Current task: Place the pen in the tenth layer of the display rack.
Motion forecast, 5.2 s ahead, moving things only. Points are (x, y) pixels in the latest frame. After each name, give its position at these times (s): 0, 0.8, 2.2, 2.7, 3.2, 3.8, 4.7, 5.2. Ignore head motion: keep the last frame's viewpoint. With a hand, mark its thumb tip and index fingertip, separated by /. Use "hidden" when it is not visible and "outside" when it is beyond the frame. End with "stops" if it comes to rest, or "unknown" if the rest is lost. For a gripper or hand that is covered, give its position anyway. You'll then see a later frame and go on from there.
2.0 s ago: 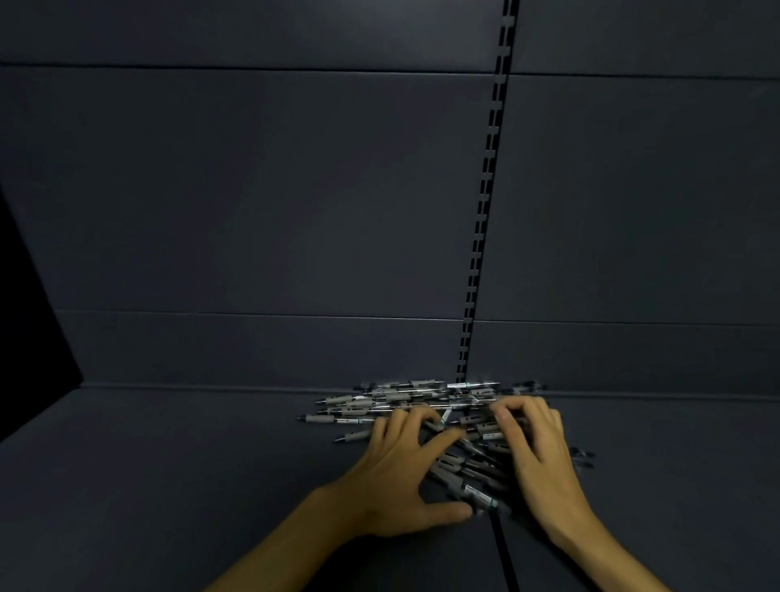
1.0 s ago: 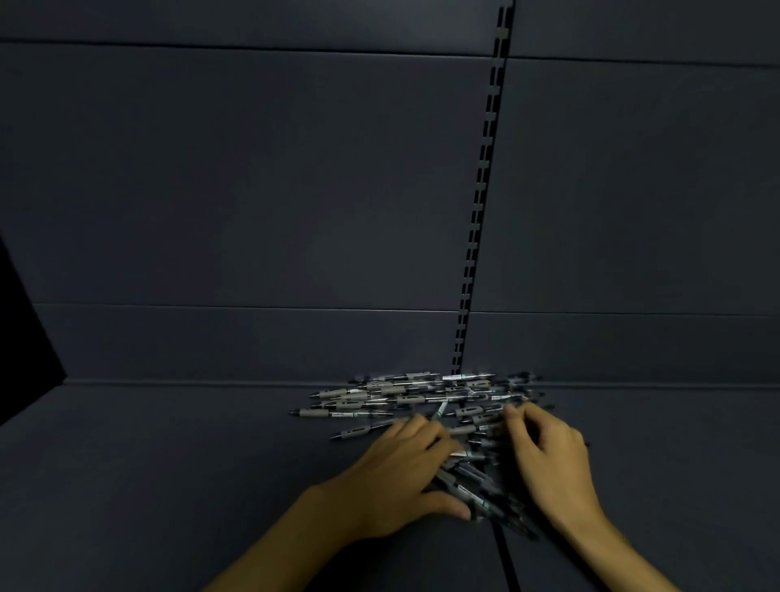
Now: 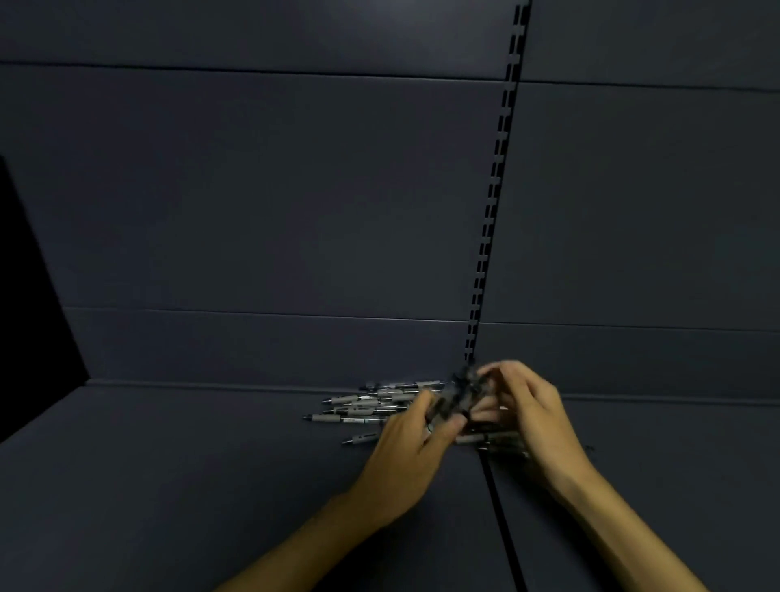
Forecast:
bunch of gel pens: (448, 403) (414, 389) (308, 380) (121, 388) outside outside outside outside
left hand: (463, 415)/(460, 418) (435, 401)/(447, 417) (317, 406)/(298, 411) (122, 413)/(125, 403) outside outside outside outside
right hand: (502, 364)/(477, 378) (421, 365)/(410, 329) (310, 390)/(317, 408) (116, 397)/(99, 422) outside outside outside outside

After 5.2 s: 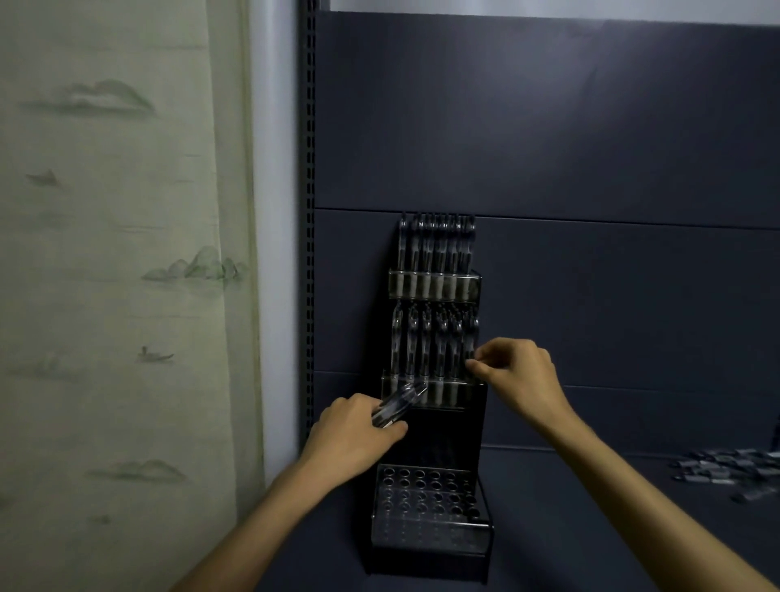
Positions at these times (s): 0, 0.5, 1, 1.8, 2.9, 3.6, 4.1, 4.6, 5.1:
bunch of gel pens: (395, 406) (394, 412) (399, 421) (395, 440) (356, 457) (354, 458) (356, 460) (363, 453) (375, 448)
gel pen with grey grip: hidden hidden hidden (410, 443) (374, 444) (377, 453) (382, 456) stops
left hand: (407, 421)/(383, 436) (404, 428)/(378, 443) (409, 434)/(390, 454) (404, 446)/(389, 467) (355, 467)/(342, 485) (354, 466)/(337, 489) (355, 471)/(343, 491) (356, 471)/(350, 484) (367, 463)/(362, 451)
right hand: (466, 361)/(474, 361) (467, 368)/(475, 374) (413, 413)/(422, 434) (405, 435)/(411, 450) (399, 430)/(406, 427) (387, 454)/(392, 449) (386, 454)/(393, 451) (396, 448)/(406, 457) (371, 460)/(385, 476)

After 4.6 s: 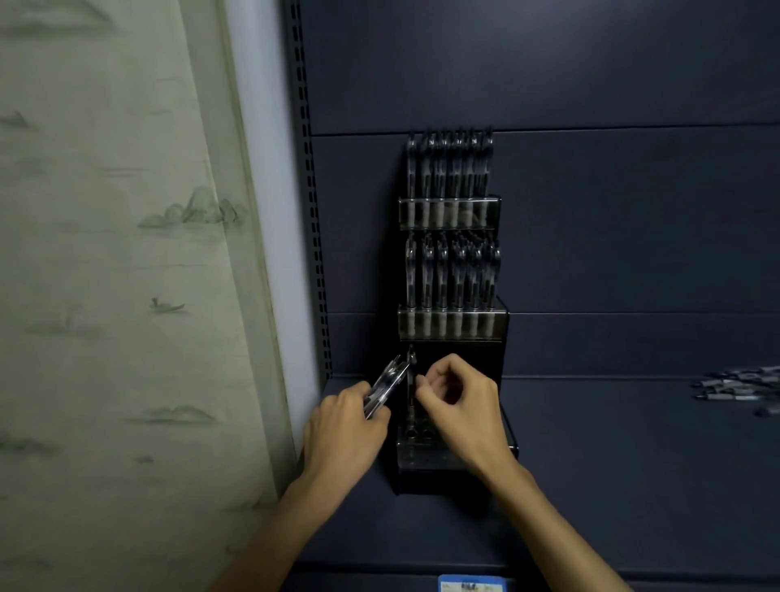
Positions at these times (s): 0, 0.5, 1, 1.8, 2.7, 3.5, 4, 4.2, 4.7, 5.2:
bunch of gel pens: (384, 387) (396, 381) (395, 380) (375, 386) (385, 391) (408, 384) (408, 379) hidden hidden hidden
gel pen with grey grip: hidden hidden (434, 365) (434, 363) (426, 385) stops
gel pen with grey grip: hidden hidden hidden hidden hidden hidden (433, 378) (459, 361) (455, 369) (446, 382)
gel pen with grey grip: hidden hidden hidden hidden hidden hidden hidden (400, 379) (391, 389) (388, 399)
left hand: (378, 404)/(372, 415) (388, 396)/(382, 384) (396, 386)/(384, 393) (373, 387)/(359, 406) (383, 395)/(369, 412) (394, 404)/(391, 404) (408, 396)/(398, 399) (397, 391)/(382, 412) (388, 398)/(373, 419) (388, 407)/(374, 430)
right hand: (416, 379)/(427, 388) (392, 392)/(408, 406) (429, 364)/(436, 371) (437, 359)/(443, 350) (426, 389)/(431, 380) (393, 398)/(406, 411) (417, 386)/(429, 398) (456, 360)/(455, 363) (454, 367)/(459, 350) (443, 381)/(447, 374)

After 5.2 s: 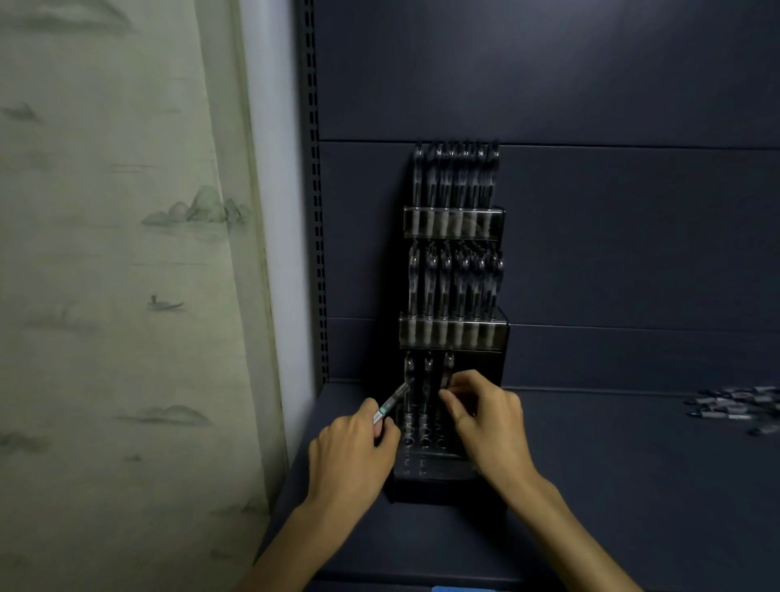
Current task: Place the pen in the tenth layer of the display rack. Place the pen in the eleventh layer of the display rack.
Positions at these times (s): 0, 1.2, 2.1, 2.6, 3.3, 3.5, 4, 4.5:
gel pen with grey grip: (386, 406) (410, 402) (474, 362) (464, 380) (457, 396) stops
left hand: (385, 415)/(371, 437) (407, 409)/(396, 425) (415, 415)/(404, 422) (394, 432)/(386, 433) (413, 434)/(405, 435) (462, 441)/(457, 436) (653, 452)/(641, 412) (731, 443)/(705, 406)
right hand: (441, 390)/(445, 383) (416, 404)/(423, 413) (473, 362)/(477, 349) (463, 375)/(467, 366) (467, 407)/(472, 391) (505, 417)/(512, 402) (651, 437)/(648, 422) (743, 442)/(731, 433)

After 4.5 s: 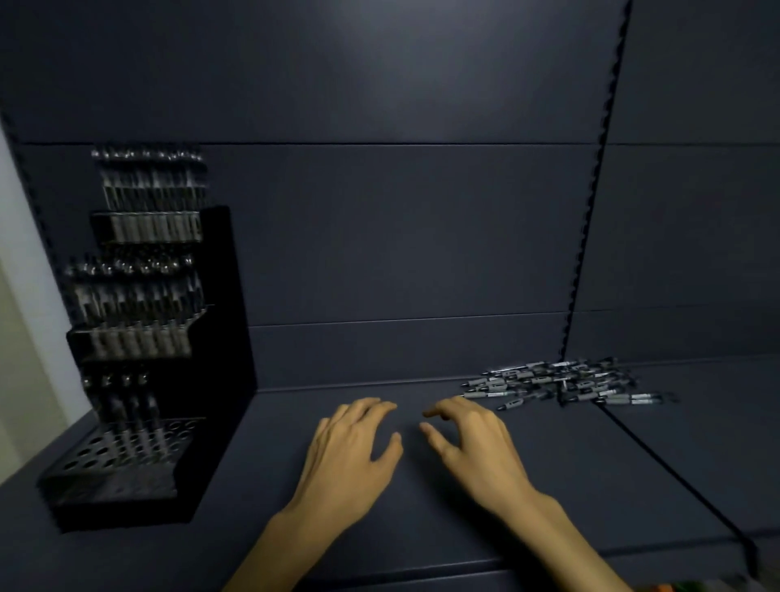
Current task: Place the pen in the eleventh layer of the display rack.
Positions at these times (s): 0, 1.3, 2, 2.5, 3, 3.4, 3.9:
bunch of gel pens: hidden (510, 387) (507, 394) (511, 393) (503, 395) (500, 396) (497, 367)
left hand: (398, 427)/(396, 393) (522, 394)/(503, 376) (517, 400)/(493, 385) (516, 394)/(496, 390) (502, 402)/(483, 396) (497, 400)/(477, 397) (492, 382)/(483, 383)
right hand: (423, 423)/(425, 415) (549, 370)/(543, 362) (550, 382)/(549, 386) (549, 381)/(542, 382) (545, 380)/(533, 376) (543, 381)/(533, 377) (546, 357)/(538, 351)

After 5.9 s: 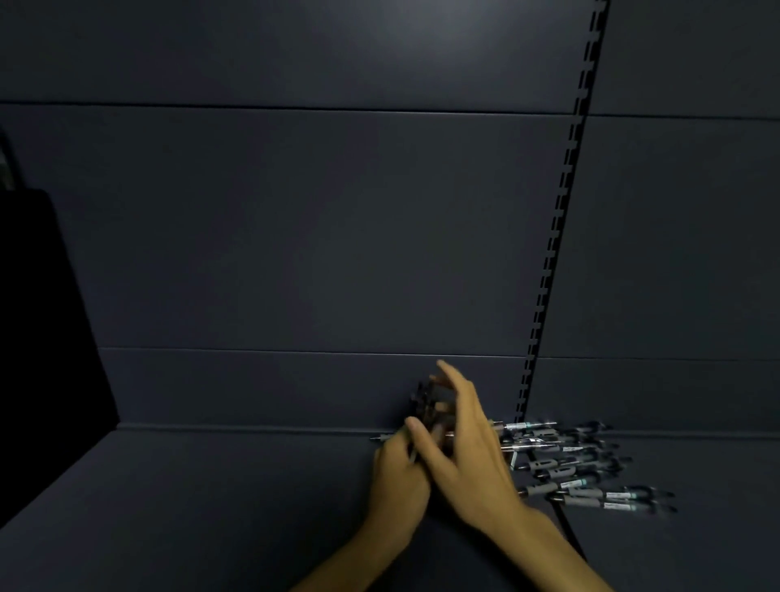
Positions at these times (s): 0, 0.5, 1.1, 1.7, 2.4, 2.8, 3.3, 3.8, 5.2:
bunch of gel pens: (425, 415) (360, 424) (198, 459) outside outside outside outside outside outside
gel pen with grey grip: hidden hidden (166, 472) outside outside outside outside outside outside
left hand: (436, 435)/(447, 434) (353, 434)/(349, 444) (182, 472)/(184, 470) outside outside outside outside outside outside
right hand: (411, 420)/(433, 363) (354, 438)/(361, 462) (162, 469)/(167, 483) outside outside outside outside outside outside

